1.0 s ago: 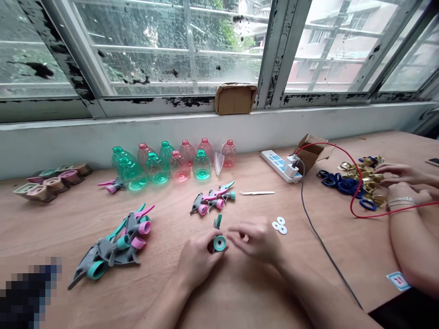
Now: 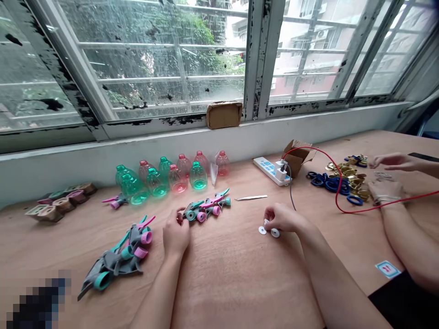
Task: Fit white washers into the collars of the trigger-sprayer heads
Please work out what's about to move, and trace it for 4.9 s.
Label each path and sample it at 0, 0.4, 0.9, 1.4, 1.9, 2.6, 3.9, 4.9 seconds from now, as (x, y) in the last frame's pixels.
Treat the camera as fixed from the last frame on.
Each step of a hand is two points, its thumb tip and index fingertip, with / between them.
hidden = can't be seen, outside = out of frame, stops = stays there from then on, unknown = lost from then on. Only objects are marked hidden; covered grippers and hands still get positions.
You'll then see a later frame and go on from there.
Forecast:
pink and grey sprayer head: (141, 234) (142, 235) (144, 235) (205, 233) (214, 240) (215, 243) (217, 243) (222, 244)
white washer: (266, 223) (256, 210) (247, 217) (237, 223) (218, 245) (217, 245) (219, 246) (224, 246)
left hand: (185, 219)/(187, 210) (165, 220)/(163, 213) (146, 243)/(152, 234) (209, 237)/(209, 230) (217, 249)/(220, 238) (215, 254)/(222, 233) (221, 241)/(220, 237) (222, 253)/(226, 242)
right hand: (268, 228)/(267, 224) (253, 215)/(256, 212) (244, 223)/(245, 219) (234, 230)/(234, 220) (218, 253)/(214, 244) (217, 254)/(213, 241) (217, 253)/(213, 242) (254, 226)/(251, 221)

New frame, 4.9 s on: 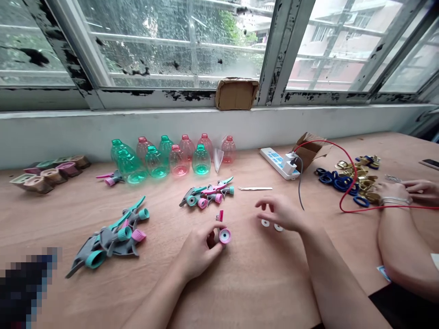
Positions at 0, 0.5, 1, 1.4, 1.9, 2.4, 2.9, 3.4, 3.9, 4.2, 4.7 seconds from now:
pink and grey sprayer head: (222, 234) (223, 238) (174, 210) (181, 199) (190, 190) stops
teal and grey sprayer head: (136, 217) (136, 217) (136, 217) (136, 217) (135, 213) (135, 209) (222, 224) (224, 229) (223, 230) stops
white washer: (225, 236) (226, 240) (175, 213) hidden hidden hidden hidden hidden hidden hidden hidden
white washer: (265, 222) (261, 224) hidden hidden hidden hidden (240, 217) (228, 229) (224, 232) (223, 232) (224, 236)
left hand: (222, 243)/(227, 232) (223, 247)/(232, 232) (175, 215)/(177, 199) (181, 207)/(187, 194) (145, 207)/(147, 196) (136, 212)/(140, 206) (221, 229)/(224, 221) (222, 238)/(227, 230) (223, 238)/(226, 230) (222, 239)/(225, 230) (220, 241)/(226, 233)
right hand: (257, 219)/(254, 213) (262, 226)/(264, 225) (243, 214)/(243, 215) (240, 217)/(241, 218) (240, 219)/(239, 220) (239, 220)/(238, 222) (237, 219)/(239, 219) (227, 230)/(229, 229) (229, 238)/(226, 234) (228, 237)/(223, 235) (230, 235)/(227, 237)

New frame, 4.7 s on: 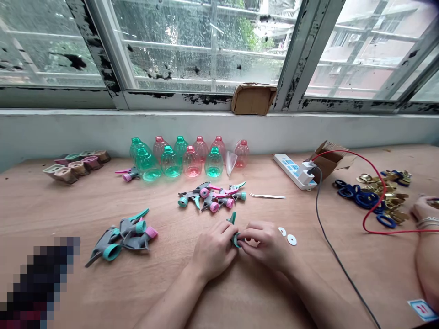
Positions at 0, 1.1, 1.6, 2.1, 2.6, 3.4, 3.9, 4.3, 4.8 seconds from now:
teal and grey sprayer head: (234, 237) (207, 201) (214, 199) stops
teal and grey sprayer head: (133, 227) (133, 227) (133, 227) (133, 227) (144, 221) (149, 206) (233, 244) stops
white washer: (237, 240) (211, 206) (216, 202) stops
white washer: (282, 231) (282, 231) (282, 231) (282, 230) (282, 230) (263, 232) (247, 233) (236, 242) (232, 248)
left hand: (231, 245)/(238, 238) (206, 212)/(214, 194) (204, 202)/(222, 193) (144, 211)/(150, 206) (145, 214)/(152, 210) (159, 209)/(155, 200) (236, 250)/(231, 245) (235, 252)/(233, 246) (234, 251)/(236, 245)
right hand: (242, 240)/(238, 242) (248, 233)/(242, 226) (246, 232)/(239, 222) (269, 225)/(266, 219) (280, 233)/(273, 227) (265, 230)/(264, 233) (244, 241)/(245, 235) (235, 246)/(234, 241) (236, 244)/(236, 245)

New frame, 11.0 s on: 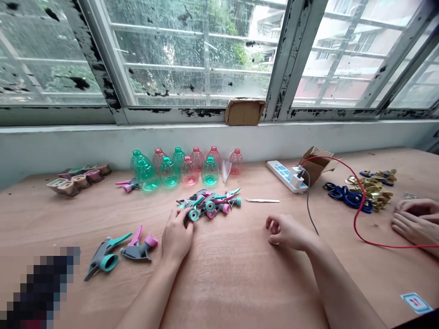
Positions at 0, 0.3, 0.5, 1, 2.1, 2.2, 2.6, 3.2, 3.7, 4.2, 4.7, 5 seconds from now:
pink and grey sprayer head: (140, 249) (140, 249) (140, 249) (140, 249) (213, 257) (221, 258) (220, 258) (224, 239) (227, 242) (227, 243) stops
white washer: (263, 239) (258, 239) (257, 238) hidden (249, 232) (249, 231) (250, 232) (241, 232) (231, 245) (228, 246) (230, 251) (230, 250)
left hand: (189, 220)/(194, 208) (189, 218)/(192, 208) (190, 222)/(191, 210) (186, 224)/(180, 215) (233, 262)/(242, 252) (221, 253)/(234, 252) (207, 266)/(227, 260) (229, 245)/(229, 243) (230, 251)/(233, 247) (230, 250)/(233, 247) (232, 253)/(234, 253) (231, 253)/(232, 254)
right hand: (273, 240)/(267, 231) (257, 236)/(254, 230) (263, 243)/(257, 238) (244, 239)/(244, 239) (249, 226)/(245, 225) (249, 224)/(245, 223) (250, 226)/(245, 225) (241, 235)/(241, 231) (230, 246)/(233, 244) (234, 245)/(231, 245) (227, 250)/(233, 246) (226, 249)/(233, 246)

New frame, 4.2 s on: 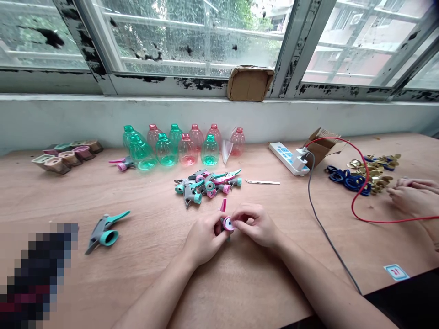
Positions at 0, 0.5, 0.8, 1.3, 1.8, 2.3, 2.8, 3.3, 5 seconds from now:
pink and grey sprayer head: (226, 221) (228, 225) (228, 224) (224, 225) (223, 225) (224, 225) (171, 193) (176, 197) (170, 198)
white washer: (228, 224) (231, 228) (231, 227) (228, 227) (226, 226) (227, 226) (173, 194) (179, 196) hidden
left hand: (229, 228)/(232, 225) (231, 230)/(233, 230) (230, 231)/(231, 231) (225, 232)/(226, 230) (224, 232)/(224, 231) (223, 232)/(224, 231) (176, 196)/(175, 191) (175, 203)/(178, 192) (138, 206)/(143, 205)
right hand: (233, 223)/(230, 223) (227, 228)/(232, 224) (225, 227)/(232, 224) (233, 228)/(229, 227) (230, 228)/(226, 227) (230, 226)/(226, 225) (247, 208)/(245, 203) (255, 213)/(248, 208) (250, 213)/(245, 211)

